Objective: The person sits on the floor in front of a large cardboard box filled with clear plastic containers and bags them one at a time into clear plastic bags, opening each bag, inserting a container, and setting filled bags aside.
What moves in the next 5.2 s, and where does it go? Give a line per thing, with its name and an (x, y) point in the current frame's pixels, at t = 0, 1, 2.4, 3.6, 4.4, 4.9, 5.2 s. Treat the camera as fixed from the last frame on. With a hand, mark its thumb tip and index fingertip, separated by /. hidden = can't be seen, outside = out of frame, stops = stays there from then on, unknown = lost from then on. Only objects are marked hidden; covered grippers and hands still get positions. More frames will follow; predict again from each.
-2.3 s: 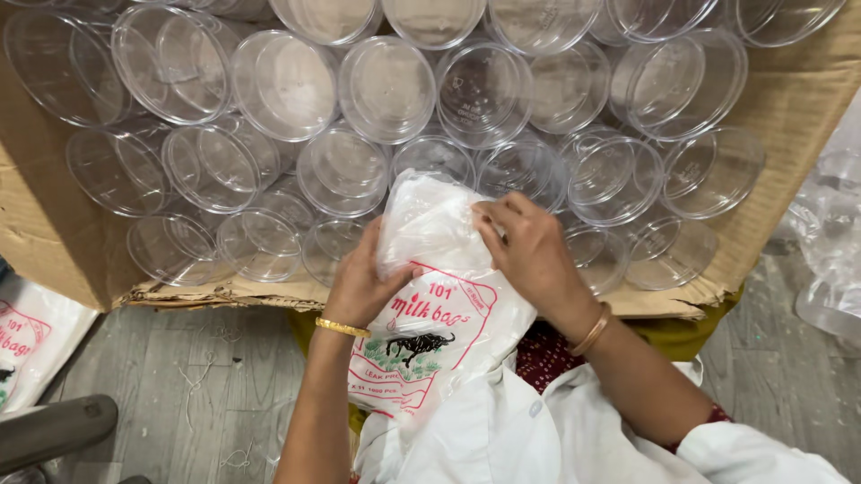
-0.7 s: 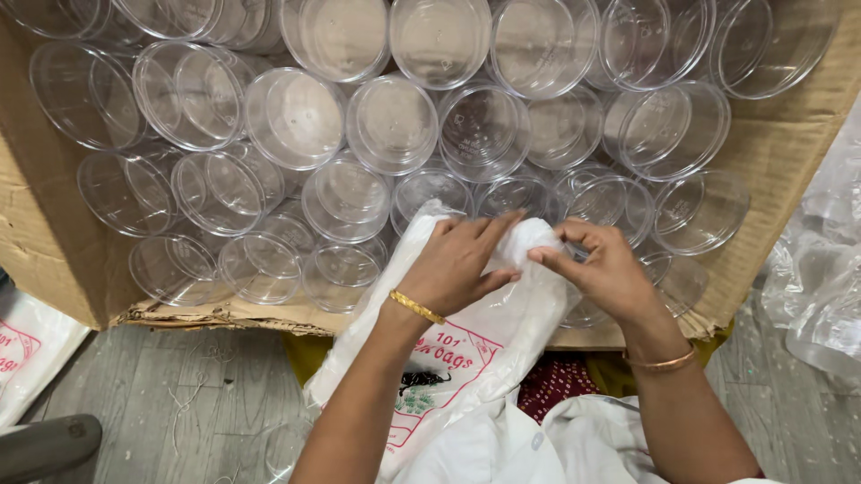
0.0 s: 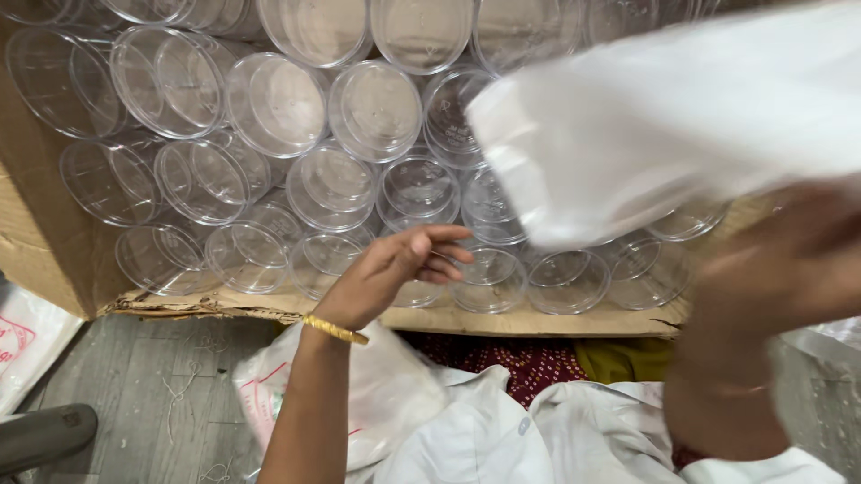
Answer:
stack of clear plastic bags: (659, 128) (468, 187) (494, 200) (488, 200) (417, 184) (407, 189) (427, 228)
clear plastic container: (457, 118) (457, 118) (457, 118) (457, 118) (457, 118) (450, 11) (477, 62)
clear plastic bag: hidden hidden hidden hidden (491, 87) (413, 87) (445, 131)
left hand: (421, 240)/(462, 235) (446, 209)/(449, 195) (448, 189)/(454, 185) (483, 90)/(465, 94) (424, 78)/(405, 72) (406, 11)/(402, 8) (429, 65)/(450, 65)
right hand: (758, 173)/(782, 163) (598, 229)/(568, 192) (561, 155)/(550, 152) (558, 115)/(548, 110) (568, 39)/(564, 33) (519, 41)/(506, 22) (559, 48)/(543, 55)

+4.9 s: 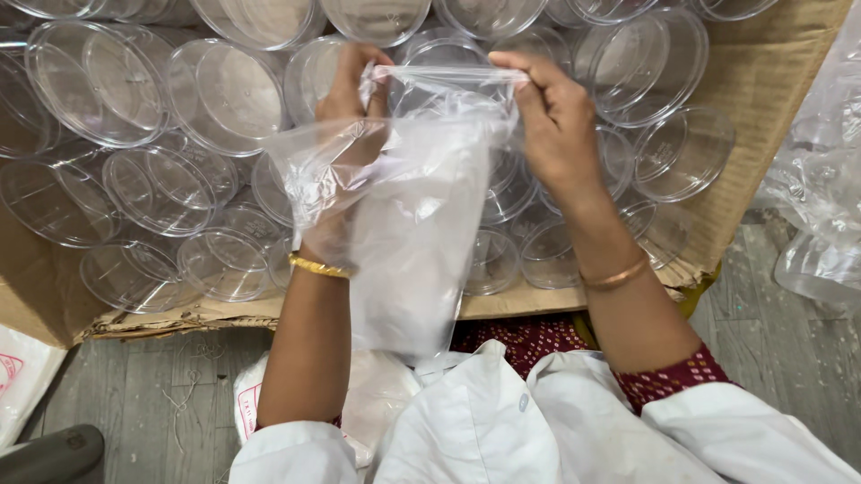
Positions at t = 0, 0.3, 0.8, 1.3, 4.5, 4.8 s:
stack of clear plastic bags: (410, 249) (439, 298) (425, 292) (429, 253) (327, 293) (251, 275)
clear plastic container: (444, 83) (488, 146) (548, 203) (835, 71) hidden hidden
clear plastic bag: (404, 141) (446, 193) (550, 233) (826, 84) hidden hidden
left hand: (386, 60)/(380, 51) (421, 123)/(443, 115) (499, 115)/(488, 129) (438, 103)/(439, 82) (231, 304)/(280, 308) (380, 268)/(367, 275)
right hand: (518, 82)/(500, 61) (568, 99)/(549, 105) (613, 152)/(532, 168) outside/(829, 38) unknown

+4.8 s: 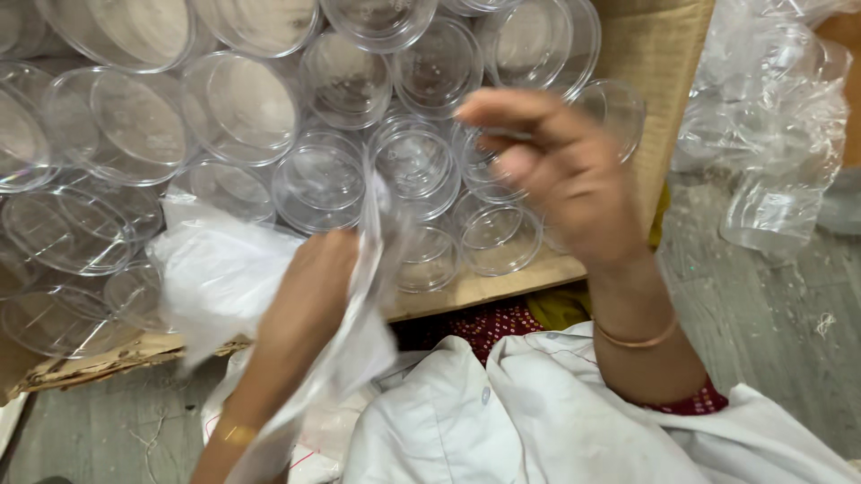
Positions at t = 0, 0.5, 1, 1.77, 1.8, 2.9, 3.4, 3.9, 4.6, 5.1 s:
stack of clear plastic bags: (249, 282) (262, 257) (297, 256) (307, 250) (308, 250) (357, 235) (360, 244) (306, 266) (334, 238) (358, 235)
clear plastic container: (491, 161) (491, 161) (491, 161) (491, 161) (491, 161) (531, 176) (529, 163) (434, 146) (788, 22) hidden
clear plastic bag: (357, 309) (401, 232) (452, 240) (465, 247) (472, 248) (523, 224) (517, 215) (459, 191) (753, 52) hidden
left hand: (378, 260)/(365, 270) (402, 158)/(401, 134) (442, 170)/(441, 143) (449, 174)/(453, 190) (444, 169)/(447, 188) (484, 158)/(493, 151) (464, 149)/(468, 121) (373, 115)/(371, 105) (412, 113)/(408, 96) (400, 90)/(429, 111)
right hand: (508, 164)/(488, 100) (471, 228)/(472, 218) (476, 157)/(474, 131) (501, 161)/(488, 163) (503, 167)/(488, 171) (595, 171)/(583, 165) (586, 148)/(567, 139) (466, 109)/(453, 100) (846, 19)/outside (520, 133)/(524, 107)

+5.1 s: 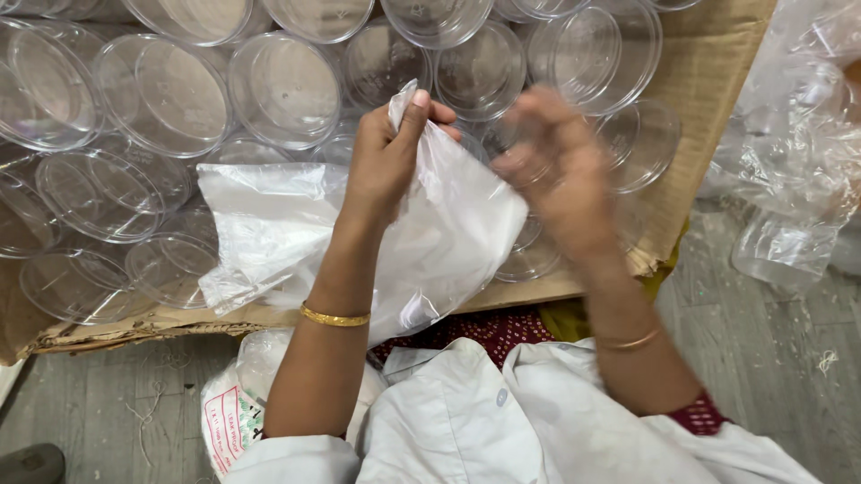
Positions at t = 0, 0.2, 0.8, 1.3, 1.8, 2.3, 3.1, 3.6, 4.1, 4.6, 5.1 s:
stack of clear plastic bags: (370, 235) (396, 239) (398, 273) (363, 287) (374, 256) (297, 237) (422, 249) (425, 257) (425, 264) (433, 280) (430, 273)
clear plastic container: hidden hidden (471, 164) (481, 172) (428, 132) (476, 314) hidden hidden hidden hidden hidden
clear plastic bag: hidden hidden (473, 253) (470, 240) (428, 187) (453, 275) hidden hidden hidden hidden hidden
clear plastic bag: hidden hidden hidden hidden hidden hidden hidden hidden (491, 240) (450, 218) (461, 230)
left hand: (428, 94)/(454, 117) (456, 138)/(459, 130) (419, 144)/(421, 170) (438, 160)/(435, 145) (381, 93)/(382, 92) (421, 69)/(409, 70) (452, 112)/(470, 120) (485, 152)/(490, 147) (492, 162)/(485, 168) (375, 157)/(376, 142) (436, 146)/(439, 139)
right hand: (543, 148)/(549, 123) (481, 171)/(483, 159) (543, 192)/(532, 218) (532, 146)/(532, 142) (486, 98)/(477, 94) (476, 193)/(416, 233) outside (497, 183)/(495, 168) (530, 166)/(522, 155) (536, 154)/(529, 164) (488, 152)/(472, 148)

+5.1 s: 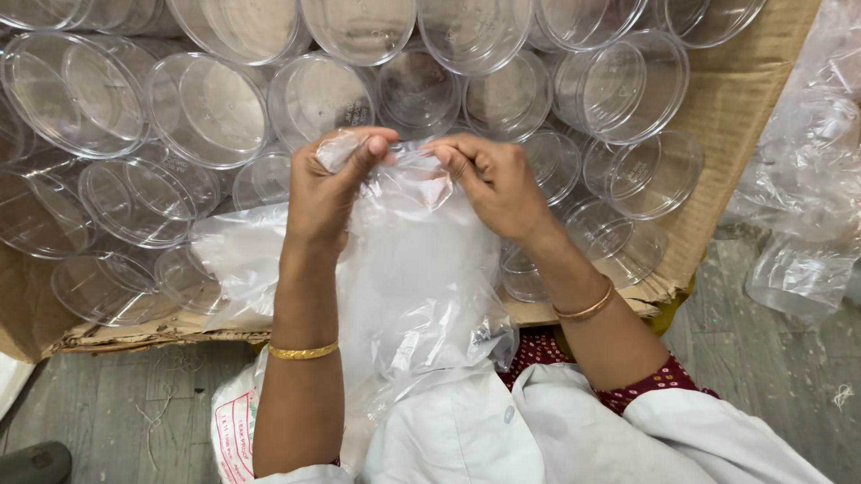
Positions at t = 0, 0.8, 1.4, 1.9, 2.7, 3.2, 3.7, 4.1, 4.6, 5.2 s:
stack of clear plastic bags: (377, 269) (346, 253) (353, 272) (355, 286) (196, 171) (261, 260) (212, 294) (277, 281) (299, 265) (399, 211)
clear plastic container: hidden hidden (376, 145) (391, 155) (313, 237) hidden hidden hidden hidden hidden
clear plastic bag: (410, 229) (366, 171) (381, 203) (395, 217) (330, 243) hidden hidden hidden hidden hidden
left hand: (383, 144)/(391, 138) (294, 110)/(271, 116) (307, 125)/(309, 106) (327, 149)/(343, 155) (438, 71)/(418, 63) (313, 188)/(322, 167) (424, 297)/(432, 275) (381, 182)/(374, 173) (410, 179)/(396, 158) (492, 130)/(494, 107)
right hand: (438, 153)/(425, 149) (438, 85)/(433, 75) (443, 103)/(428, 102) (447, 124)/(438, 134) (436, 161)/(374, 169) unknown

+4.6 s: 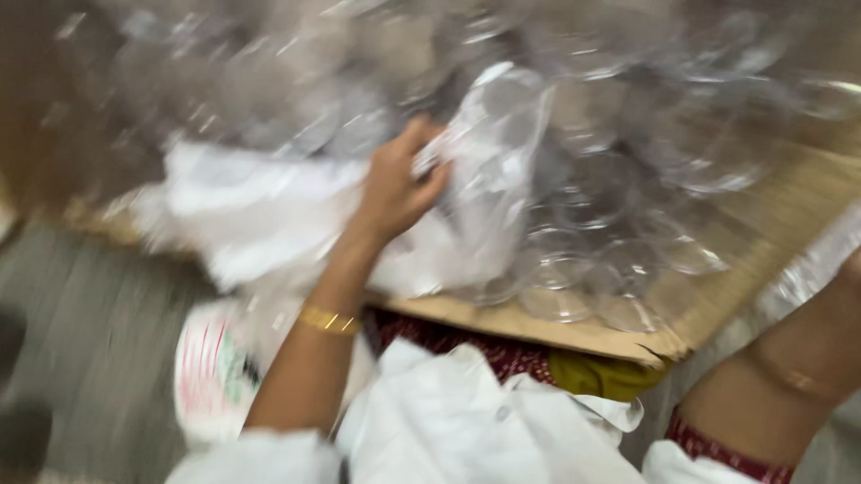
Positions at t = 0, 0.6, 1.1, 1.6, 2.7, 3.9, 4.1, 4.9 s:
stack of clear plastic bags: (309, 215) (423, 191) (322, 218) (306, 208) (326, 135) (348, 150) (350, 154) (302, 125)
clear plastic container: hidden hidden hidden hidden (588, 71) (556, 87) (558, 97) (514, 139)
clear plastic bag: hidden hidden hidden hidden (522, 184) (539, 117) (548, 120) (511, 152)
left hand: (449, 163)/(442, 137) (549, 141)/(555, 117) (456, 219)/(471, 186) (442, 206)/(446, 189) (510, 200)/(526, 183) (512, 42)/(530, 19) (509, 34)/(530, 26) outside/(479, 15)
right hand: (798, 155)/(847, 125) (525, 197)/(525, 179) (543, 193)/(573, 122) (514, 178)/(513, 163) (584, 144)/(567, 136) (624, 88)/(622, 66) (639, 83)/(624, 75) (525, 78)/(484, 79)

